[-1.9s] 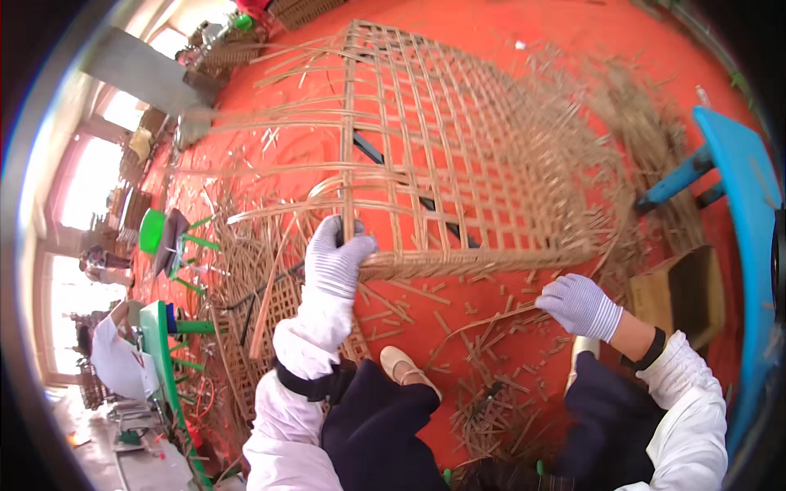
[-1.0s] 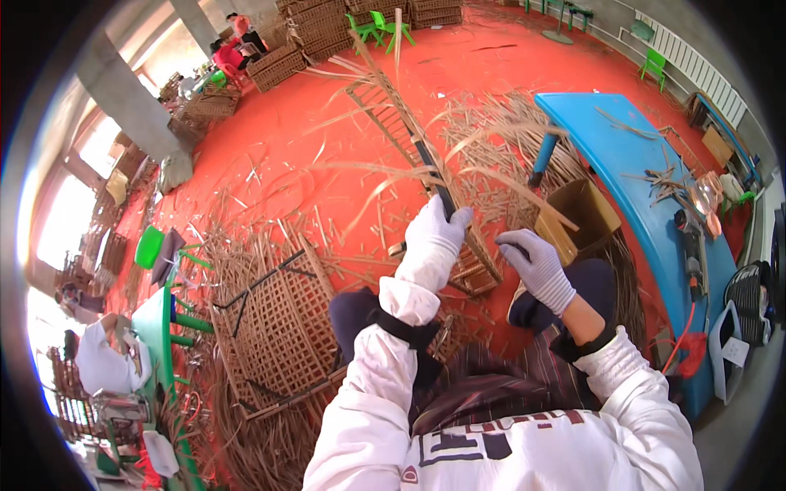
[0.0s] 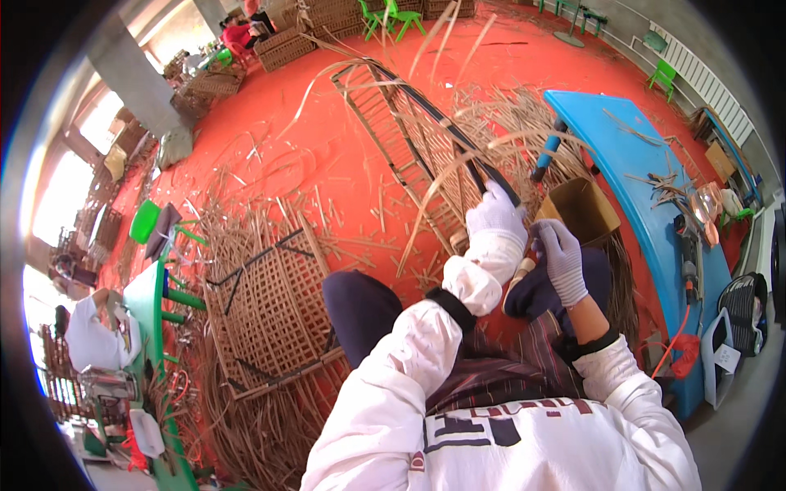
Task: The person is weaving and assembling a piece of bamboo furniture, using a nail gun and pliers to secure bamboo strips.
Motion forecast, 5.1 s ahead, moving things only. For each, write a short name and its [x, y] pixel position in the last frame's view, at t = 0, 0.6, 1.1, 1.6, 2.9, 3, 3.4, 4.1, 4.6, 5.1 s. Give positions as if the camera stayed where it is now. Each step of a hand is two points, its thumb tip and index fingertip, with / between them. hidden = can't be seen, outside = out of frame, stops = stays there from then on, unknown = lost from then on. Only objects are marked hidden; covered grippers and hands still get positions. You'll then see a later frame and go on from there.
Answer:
woven bamboo panel on a black frame: [424, 160] [421, 156] [452, 165] [462, 167] [449, 220] [446, 226] [463, 211] [452, 277] [447, 275] [442, 263]
left hand: [522, 211]/[485, 185] [512, 198]/[499, 189] [496, 192]/[494, 175] [502, 200]/[490, 184] [408, 223]/[395, 213] [405, 224]/[391, 213] [413, 248]/[399, 238] [432, 234]/[422, 242] [425, 235]/[416, 246] [411, 237]/[404, 228]
right hand: [543, 226]/[534, 229] [528, 220]/[525, 211] [531, 207]/[525, 191] [526, 130]/[527, 135] [409, 208]/[405, 203] [406, 208]/[402, 204] [425, 194]/[414, 212] [442, 202]/[438, 227] [406, 179]/[407, 210] [341, 188]/[336, 197]

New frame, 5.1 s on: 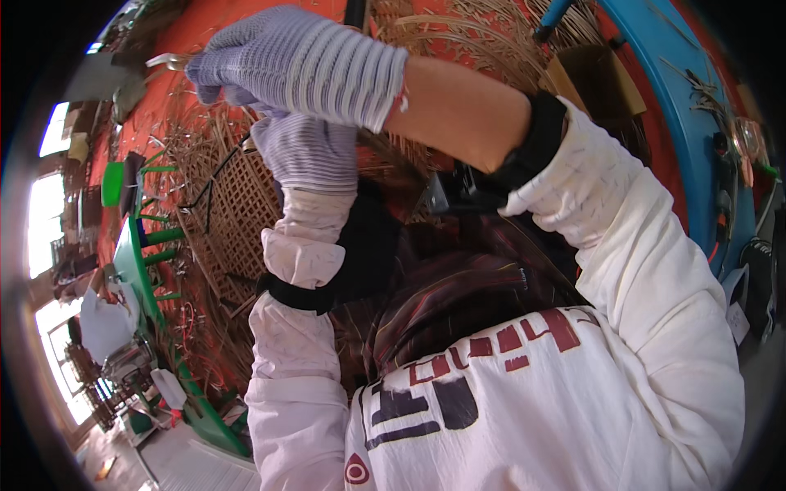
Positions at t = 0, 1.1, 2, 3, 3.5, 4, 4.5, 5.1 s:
woven bamboo panel on a black frame: [387, 141] [358, 97] [362, 93] [370, 80] [390, 75] [348, 84] [331, 88] [320, 93]
left hand: [341, 111]/[332, 100] [240, 128]/[230, 112] [252, 123]/[246, 122] [272, 120]/[273, 124] [273, 116]/[281, 119] [189, 135]/[200, 135] [155, 184]/[167, 177] [146, 188]/[158, 183]
right hand: [204, 85]/[208, 98] [388, 179]/[393, 169] [369, 171]/[375, 155] [339, 163]/[346, 138] [336, 151]/[342, 124] [438, 84]/[438, 85] [440, 162]/[440, 148] [429, 164]/[429, 152]

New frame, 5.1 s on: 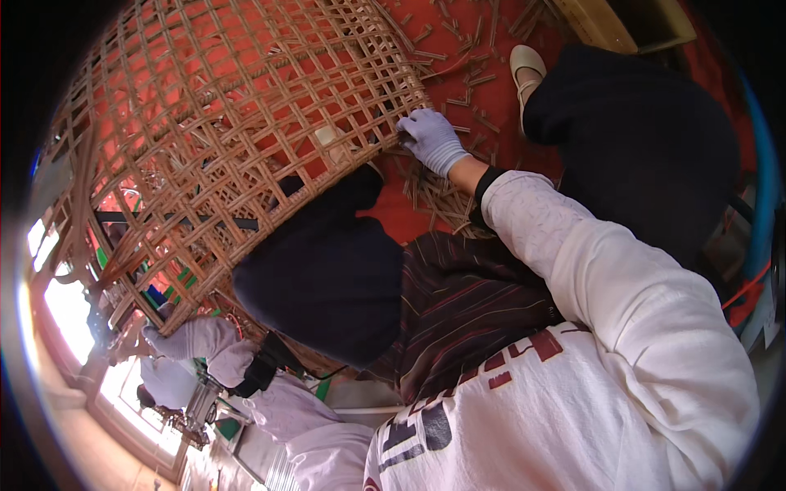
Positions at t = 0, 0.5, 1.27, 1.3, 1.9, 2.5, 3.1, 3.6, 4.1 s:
woven bamboo panel on a black frame: [233, 135] [232, 133] [230, 134] [224, 135] [239, 103] [242, 111] [228, 135] [195, 149] [300, 287]
left hand: [145, 328]/[150, 315] [144, 329]/[150, 316] [142, 324]/[148, 311] [141, 329]/[147, 317] [137, 333]/[143, 314] [138, 340]/[144, 318] [138, 346]/[152, 323] [139, 279]/[154, 265] [247, 348]/[255, 335]
right hand: [406, 141]/[401, 127] [406, 140]/[403, 126] [388, 146]/[383, 134] [390, 143]/[387, 132] [427, 132]/[427, 116] [420, 132]/[423, 119] [422, 145]/[424, 142] [382, 56]/[382, 55] [400, 191]/[403, 174]

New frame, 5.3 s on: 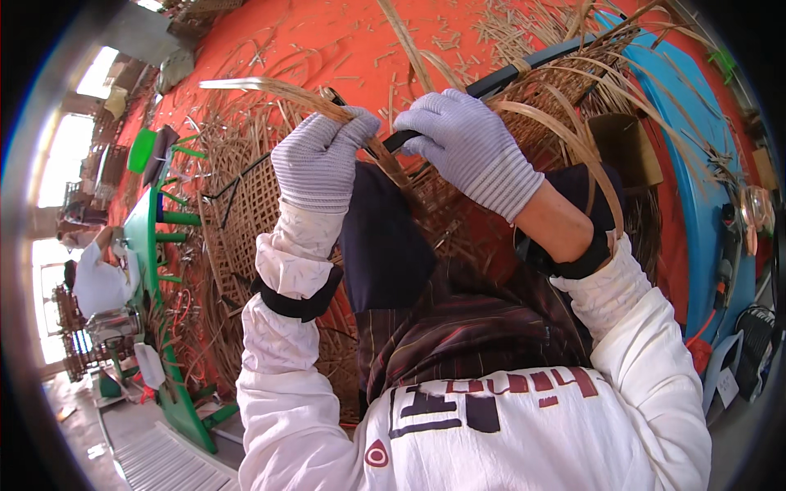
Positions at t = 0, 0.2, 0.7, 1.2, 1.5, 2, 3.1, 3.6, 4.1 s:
woven bamboo panel on a black frame: [516, 135] [514, 128] [517, 126] [518, 121] [518, 118] [517, 117] [499, 108] [490, 122] [496, 122]
gray pneumatic nail gun: [726, 245] [726, 245] [726, 245] [726, 245] [726, 245] [726, 245] [726, 245] [742, 239] [764, 230]
left hand: [368, 125]/[367, 119] [361, 114]/[357, 110] [353, 100]/[353, 100] [344, 96]/[348, 94] [338, 95]/[343, 88] [344, 93]/[347, 84] [295, 99]/[303, 90] [345, 101]/[340, 90] [340, 85]/[339, 79]
right hand: [412, 144]/[406, 122] [410, 145]/[409, 124] [416, 151]/[414, 128] [395, 162]/[385, 142] [393, 162]/[386, 145] [392, 163]/[384, 145] [713, 184]/[721, 173] unknown

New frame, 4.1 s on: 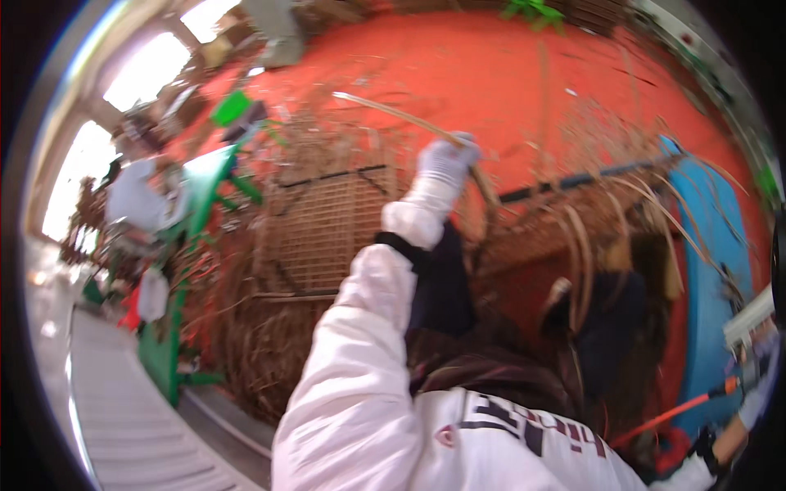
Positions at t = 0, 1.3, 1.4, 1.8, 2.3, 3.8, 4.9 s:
woven bamboo panel on a black frame: [571, 221] [541, 241] [539, 241] [533, 246] [533, 244] [551, 207] [560, 213]
gray pneumatic nail gun: [754, 338] [499, 163] [497, 162] [487, 159] [482, 159] [719, 400] [719, 400]
pink-handled pliers: hidden hidden hidden hidden hidden [742, 352] [760, 303]
left hand: [472, 149]/[471, 142] [486, 155]/[484, 154] [485, 155]/[483, 154] [484, 155]/[483, 154] [486, 154]/[484, 152] [414, 143]/[422, 142] [471, 140]/[466, 140]
right hand: [767, 348]/[766, 341] [520, 211]/[547, 226] [519, 208]/[547, 222] [515, 203]/[541, 217] [514, 197]/[543, 217] [724, 372]/[722, 387] [754, 323]/[758, 299]

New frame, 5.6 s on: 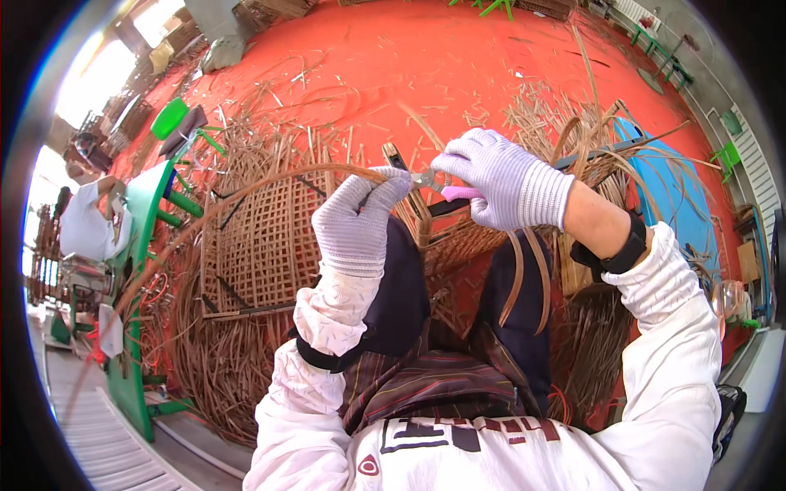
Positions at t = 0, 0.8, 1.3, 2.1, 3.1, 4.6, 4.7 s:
woven bamboo panel on a black frame: [504, 215] [504, 215] [504, 215] [503, 205] [492, 189] [455, 188] [454, 187]
pink-handled pliers: [448, 184] [443, 182] [546, 257] [712, 320] [698, 353] hidden hidden
long curved bamboo strip offcut: [252, 188] [225, 176] [320, 208] hidden hidden hidden hidden
left hand: [395, 184]/[396, 174] [366, 168]/[375, 167] [484, 253]/[486, 254] [450, 231]/[464, 204] [394, 199]/[386, 184] [262, 185]/[261, 176] [259, 184]/[259, 174]
right hand: [471, 192]/[447, 165] [470, 196]/[438, 175] [505, 276]/[510, 224] [699, 314]/[701, 318] [685, 226]/[688, 223] [625, 112]/[612, 111] [620, 108]/[606, 108]

